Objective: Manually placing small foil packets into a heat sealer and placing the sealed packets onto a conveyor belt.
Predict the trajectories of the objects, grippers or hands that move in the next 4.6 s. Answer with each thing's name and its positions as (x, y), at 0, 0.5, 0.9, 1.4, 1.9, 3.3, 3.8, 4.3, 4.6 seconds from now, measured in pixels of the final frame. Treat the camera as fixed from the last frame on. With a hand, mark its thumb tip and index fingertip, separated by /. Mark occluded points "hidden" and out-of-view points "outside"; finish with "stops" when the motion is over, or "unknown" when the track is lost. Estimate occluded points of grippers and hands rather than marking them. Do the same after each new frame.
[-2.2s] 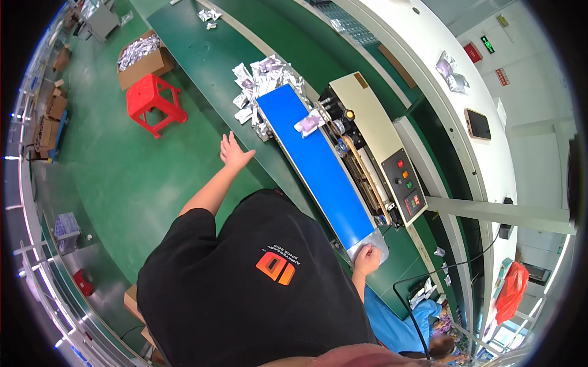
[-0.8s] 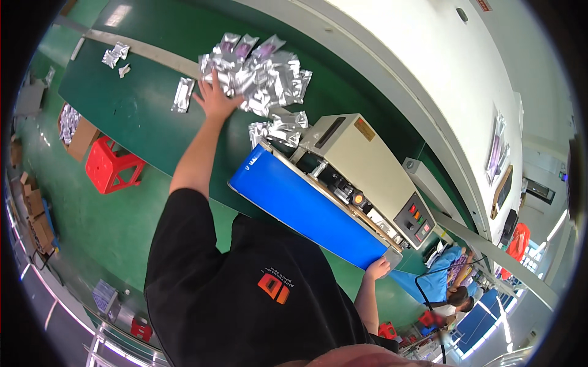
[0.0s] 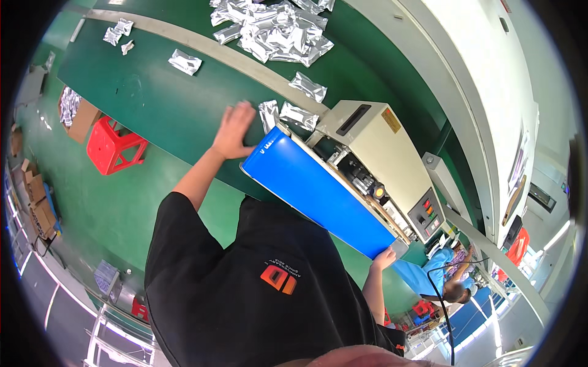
pile of silver foil packets: (276, 28) (276, 28) (264, 24) (260, 29) (257, 22) (255, 10) stops
silver foil packet: (185, 62) (185, 62) (185, 62) (195, 45) hidden hidden hidden hidden hidden
small bunch of silver foil packets: (287, 116) (289, 111) (291, 33) hidden hidden hidden hidden hidden hidden
left hand: (257, 144)/(252, 109) (285, 148)/(301, 135) (301, 67)/(306, 51) (221, 55)/(184, 52) (255, 55)/(225, 44) (210, 47)/(204, 38) (233, 193)/(226, 181) (270, 216)/(264, 211) (314, 216)/(308, 214)
right hand: (391, 247)/(388, 249) (389, 248)/(386, 251) (390, 249)/(386, 252) (389, 249)/(387, 251) (388, 247)/(385, 250) (386, 253)/(380, 257) (371, 260)/(371, 261) (304, 277)/(301, 280) (317, 264)/(313, 267)

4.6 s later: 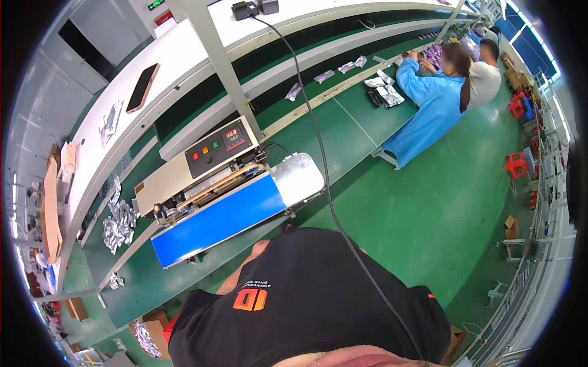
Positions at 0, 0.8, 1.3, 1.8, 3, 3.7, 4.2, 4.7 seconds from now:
foil packet with purple contents: (293, 92) (290, 100) (291, 102) (274, 183) (276, 183) (245, 197) stops
foil packet with purple contents: (323, 76) (323, 76) (323, 76) (323, 76) (323, 76) (323, 76) (323, 76) (296, 93)
left hand: (269, 241)/(270, 244) (304, 295)/(306, 297) (266, 265)/(266, 264) (270, 179)/(274, 177) (265, 177)/(269, 179) (231, 199)/(235, 203) (226, 243)/(228, 244) (244, 237)/(245, 237)
right hand: (351, 252)/(355, 258) (282, 105)/(286, 100) (292, 108)/(294, 103) (283, 180)/(282, 177) (279, 171)/(280, 174) (267, 178)/(268, 183) (292, 107)/(298, 100) (295, 102)/(299, 101)

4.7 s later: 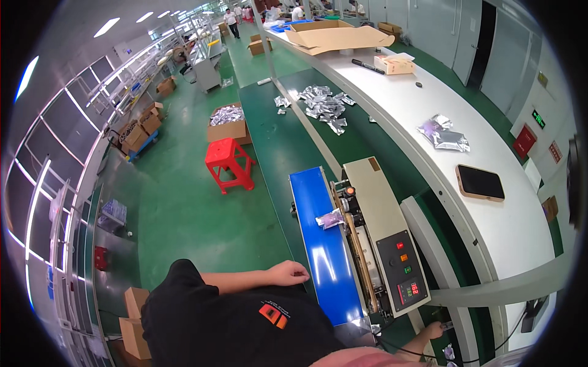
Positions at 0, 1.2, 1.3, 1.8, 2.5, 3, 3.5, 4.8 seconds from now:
foil packet with purple contents: (447, 326) (354, 320) (353, 319) (348, 303) (331, 236) (331, 236) (331, 236) hidden
foil packet with purple contents: (448, 351) (448, 351) (448, 351) (448, 351) (448, 351) (443, 329) (356, 325) (357, 299)
left hand: (306, 279)/(306, 278) (360, 312)/(358, 315) (361, 311)/(359, 313) (361, 295)/(358, 297) (312, 277)/(313, 277) (325, 286)/(325, 285) (355, 319)/(355, 321) (358, 287)/(356, 289)
right hand: (438, 325)/(438, 328) (364, 324)/(360, 325) (364, 324)/(361, 325) (363, 308)/(359, 308) (432, 334)/(437, 336) (440, 327)/(443, 329) (355, 332)/(358, 331) (364, 303)/(359, 303)

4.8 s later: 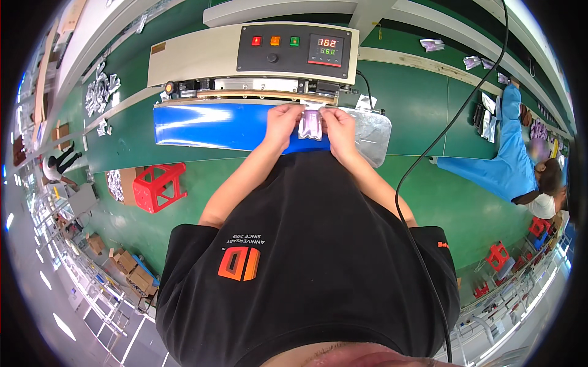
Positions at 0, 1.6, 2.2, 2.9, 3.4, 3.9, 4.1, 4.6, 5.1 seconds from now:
foil packet with purple contents: (311, 121) (186, 118) hidden hidden hidden hidden hidden hidden hidden
foil packet with purple contents: (432, 44) (356, 143) (356, 138) (289, 113) (289, 113) (289, 113) (289, 113) (289, 113) hidden
foil packet with purple contents: (471, 62) (471, 62) (471, 62) (471, 62) (471, 62) (453, 52) (453, 61) (398, 145) (369, 151)
left hand: (303, 107)/(304, 110) (342, 131)/(343, 131) (337, 116)/(337, 122) (269, 129)/(271, 129) (298, 172)/(295, 176) (303, 195)/(303, 195) (321, 164)/(318, 162) (350, 124)/(351, 126) (335, 116)/(337, 119)
right hand: (326, 109)/(323, 113) (352, 140)/(356, 129) (356, 121)/(352, 123) (342, 121)/(337, 131) (435, 85)/(432, 85) (436, 50)/(435, 49) (436, 62)/(439, 58) (365, 128)/(364, 124) (356, 119)/(355, 123)

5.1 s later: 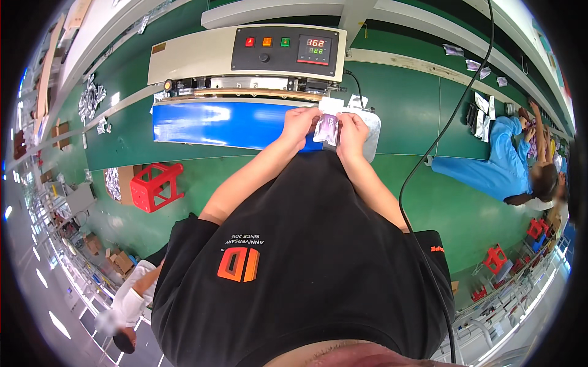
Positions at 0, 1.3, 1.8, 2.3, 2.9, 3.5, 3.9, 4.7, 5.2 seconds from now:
foil packet with purple contents: (327, 123) (194, 89) (194, 89) (194, 89) hidden hidden hidden hidden hidden
foil packet with purple contents: (453, 50) (453, 50) (435, 49) (368, 96) (334, 120) (277, 112) (202, 85) stops
foil packet with purple contents: (473, 65) (473, 65) (473, 65) (473, 65) (473, 65) (473, 65) (473, 65) (436, 53) (361, 114)
left hand: (320, 112)/(322, 114) (276, 140)/(277, 139) (288, 168)/(288, 167) (343, 114)/(345, 111) (319, 110)/(320, 113) (282, 105)/(285, 108) (259, 135)/(259, 134) (308, 156)/(308, 153) (338, 118)/(340, 121)
right hand: (341, 114)/(340, 117) (421, 64)/(424, 60) (431, 42)/(436, 45) (357, 116)/(357, 110) (337, 113)/(335, 117) (306, 106)/(303, 112) (409, 88)/(404, 93) (432, 52)/(440, 52) (356, 117)/(352, 118)

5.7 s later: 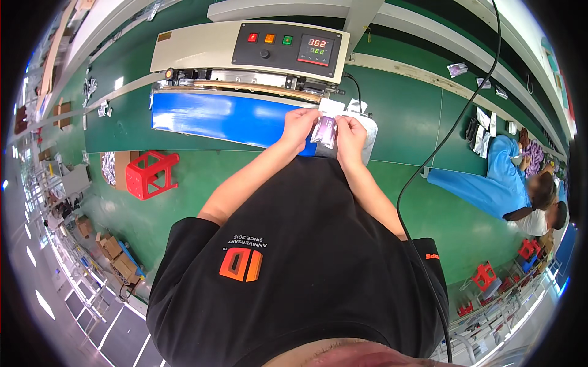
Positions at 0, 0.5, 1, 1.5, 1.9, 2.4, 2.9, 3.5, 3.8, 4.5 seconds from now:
foil packet with purple contents: (326, 124) (293, 115) (210, 93) (210, 93) (210, 93) (210, 93) hidden hidden hidden hidden
foil packet with purple contents: (457, 69) (457, 69) (457, 69) (445, 65) (433, 58) (414, 59) (339, 131) (321, 123) (307, 119) (246, 104)
left hand: (321, 113)/(321, 115) (297, 105)/(299, 107) (230, 120)/(233, 117) (274, 171)/(279, 173) (290, 158)/(291, 160) (290, 158)/(292, 155) (330, 120)/(332, 122) (317, 110)/(318, 113) (304, 105)/(304, 109) (242, 130)/(245, 130)
right hand: (339, 116)/(337, 121) (316, 106)/(313, 112) (351, 114)/(346, 123) (436, 73)/(437, 70) (427, 61)/(429, 56) (410, 59)/(421, 61) (350, 122)/(346, 124) (335, 115)/(331, 120) (322, 109)/(318, 115) (364, 119)/(363, 126)

